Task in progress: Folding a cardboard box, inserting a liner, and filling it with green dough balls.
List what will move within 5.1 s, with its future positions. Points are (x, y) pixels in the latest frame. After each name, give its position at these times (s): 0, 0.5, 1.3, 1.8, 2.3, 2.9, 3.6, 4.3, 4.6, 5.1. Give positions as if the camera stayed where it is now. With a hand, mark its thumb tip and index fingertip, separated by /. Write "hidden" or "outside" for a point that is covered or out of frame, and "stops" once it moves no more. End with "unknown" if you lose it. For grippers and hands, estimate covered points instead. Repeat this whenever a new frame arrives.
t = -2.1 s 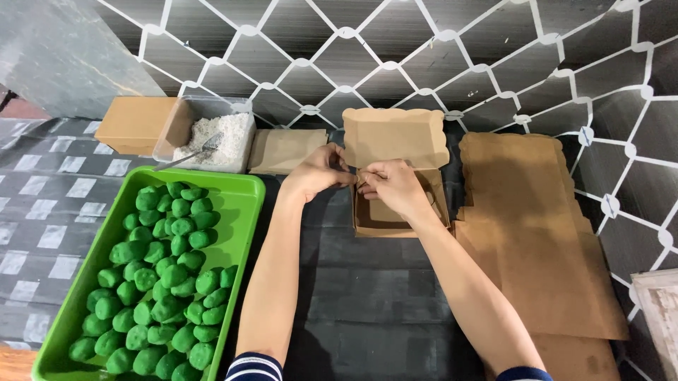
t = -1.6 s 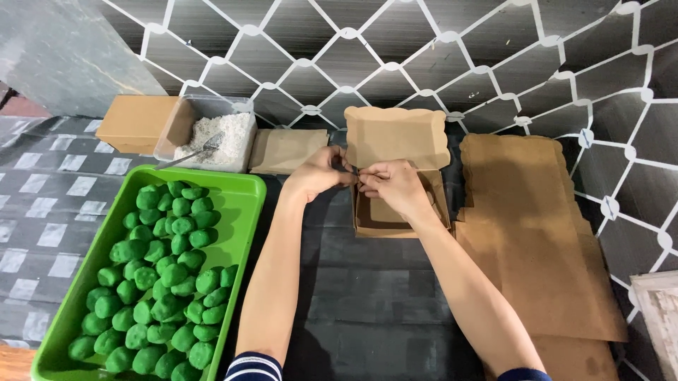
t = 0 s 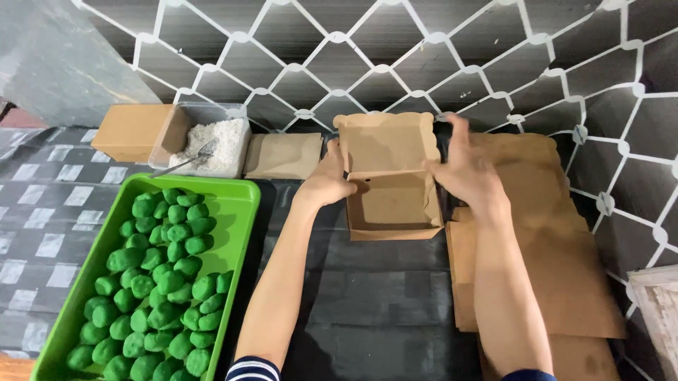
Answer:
brown cardboard box with scalloped lid: (390, 177) (391, 178) (389, 174) (393, 175) (397, 175) (417, 183) stops
left hand: (354, 192)/(340, 143) (366, 180)/(344, 148) (340, 121)/(339, 110) (340, 125)/(342, 116) (356, 128)/(358, 125) (364, 146)/(365, 135) (368, 142)/(366, 132) (368, 145)/(367, 129) (371, 147)/(367, 132) (372, 145)/(374, 131)
right hand: (429, 165)/(449, 120) (435, 187)/(429, 123) (439, 129)/(439, 110) (449, 124)/(448, 119) (431, 129)/(430, 106) (380, 143)/(371, 129) (383, 142)/(378, 131) (382, 141)/(377, 133) (377, 144)/(374, 137) (378, 144)/(376, 131)

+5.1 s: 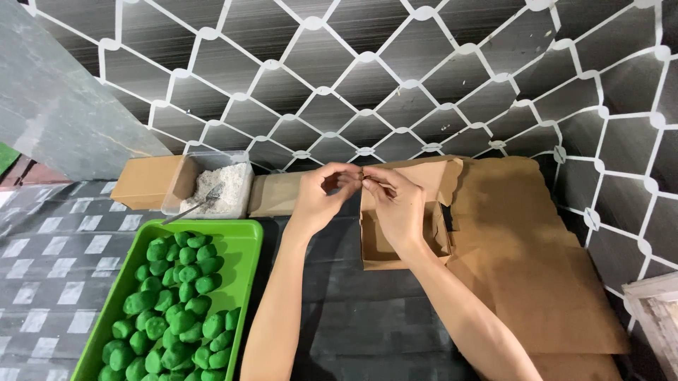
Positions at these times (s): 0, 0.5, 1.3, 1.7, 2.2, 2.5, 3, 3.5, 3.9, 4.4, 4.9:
brown cardboard box with scalloped lid: (407, 212) (399, 212) (388, 216) (384, 219) (383, 214) (379, 213) (373, 202) stops
left hand: (361, 182)/(362, 170) (351, 182)/(362, 163) (421, 182)/(434, 154) (432, 170)/(417, 168) (424, 178)/(411, 165) (410, 190)/(408, 172) (409, 179)/(405, 167) (403, 173)/(402, 168) (412, 179)/(407, 171) (408, 174)/(406, 177) (410, 194)/(417, 181)
right hand: (366, 180)/(363, 170) (395, 181)/(387, 160) (430, 172)/(427, 160) (432, 173)/(425, 151) (441, 178)/(429, 158) (433, 178)/(426, 160) (419, 179)/(415, 159) (419, 175)/(417, 159) (418, 178)/(417, 162) (416, 183)/(415, 164) (419, 177)/(411, 154)

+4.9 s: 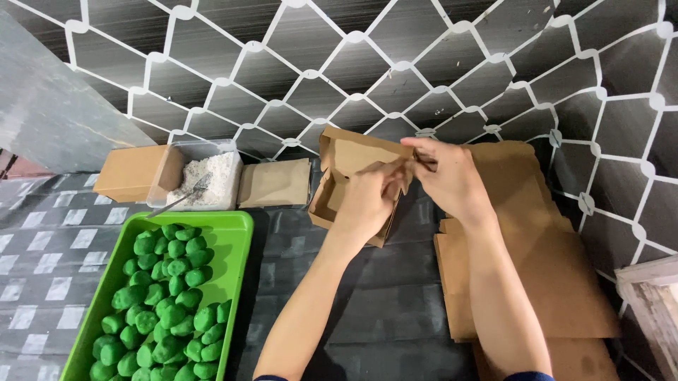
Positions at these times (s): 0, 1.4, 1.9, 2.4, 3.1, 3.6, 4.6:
brown cardboard box with scalloped lid: (360, 186) (375, 196) (376, 191) stops
brown paper liner: (274, 182) (274, 182) (274, 182) (274, 182) (272, 179) (315, 132) (367, 208)
left hand: (401, 181)/(409, 167) (331, 164)/(333, 145) (333, 182)/(323, 191) (297, 184)/(290, 171) (299, 199)/(296, 190) (281, 144)/(286, 144) (335, 206)/(332, 185)
right hand: (410, 163)/(402, 139) (427, 163)/(413, 134) (412, 176)/(419, 169) (416, 172)/(418, 143) (411, 174)/(414, 154) (401, 176)/(426, 108) (397, 191)/(388, 187)

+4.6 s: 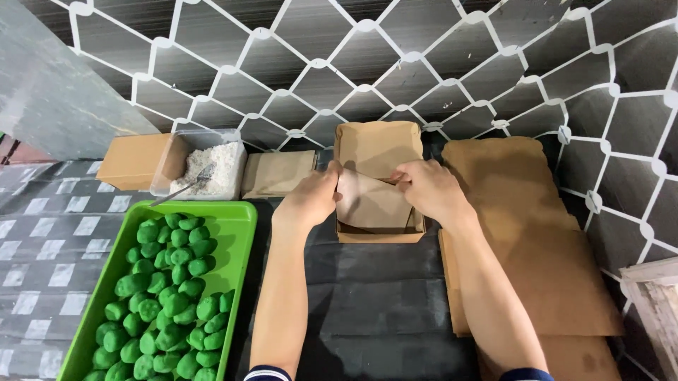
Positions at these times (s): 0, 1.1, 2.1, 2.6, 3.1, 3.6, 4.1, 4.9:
left hand: (340, 199)/(337, 178) (349, 177)/(349, 172) (341, 174)/(334, 162) (342, 188)/(342, 170) (337, 188)/(340, 173) (349, 181)/(348, 171) (339, 198)/(333, 177) (338, 199)/(339, 184)
right hand: (403, 185)/(394, 182) (400, 166)/(386, 164) (385, 178)/(384, 182) (376, 187)/(378, 194) (389, 201)/(389, 203) (408, 177)/(411, 174) (372, 199)/(375, 197) (356, 220)/(363, 196)

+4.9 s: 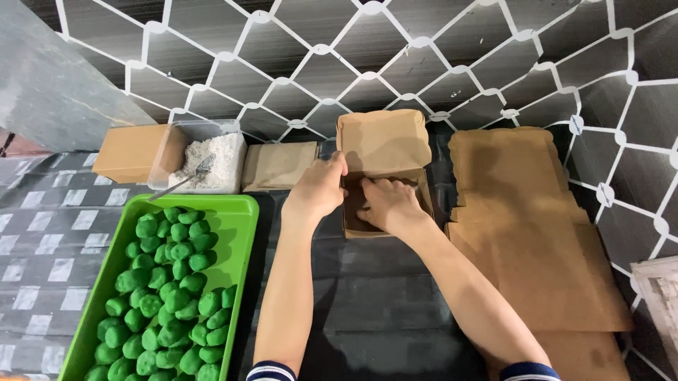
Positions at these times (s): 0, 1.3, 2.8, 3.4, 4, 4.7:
left hand: (341, 193)/(343, 176) (349, 197)/(346, 180) (345, 196)/(346, 181) (346, 193)/(337, 179) (435, 222)/(407, 228) (431, 228)/(404, 243)
right hand: (361, 214)/(367, 188) (370, 225)/(362, 203) (364, 207)/(360, 192) (388, 192)/(373, 191) (429, 175)/(418, 170) (433, 191)/(425, 192)

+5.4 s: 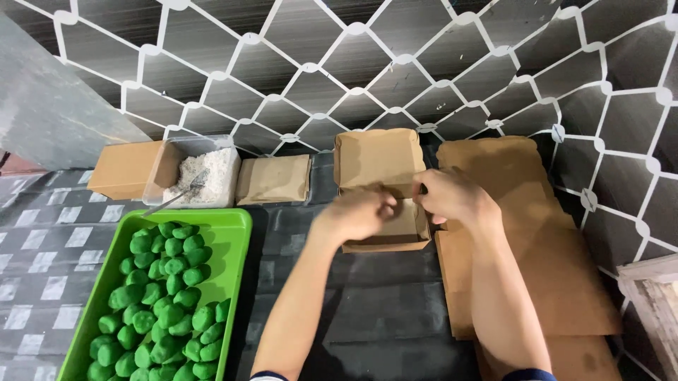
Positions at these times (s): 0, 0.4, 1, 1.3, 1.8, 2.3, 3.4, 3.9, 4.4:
brown paper liner: (390, 219) (379, 223) (381, 220) (377, 222) stops
green dough ball: hidden hidden hidden hidden hidden hidden (321, 208) (363, 188) (355, 210)
left hand: (393, 214)/(389, 220) (342, 207)/(331, 202) (339, 198)/(334, 198) (342, 205)/(337, 202) (334, 190)/(336, 180) (198, 135)/(182, 104) (323, 226)/(338, 197) (374, 206)/(360, 165) (343, 223)/(326, 211)
right hand: (419, 202)/(413, 203) (364, 225)/(351, 219) (404, 193)/(388, 185) (376, 222)/(362, 212) (385, 221)/(370, 200) (459, 183)/(432, 150) (410, 226)/(398, 181) (369, 200)/(345, 175) (359, 219)/(352, 204)

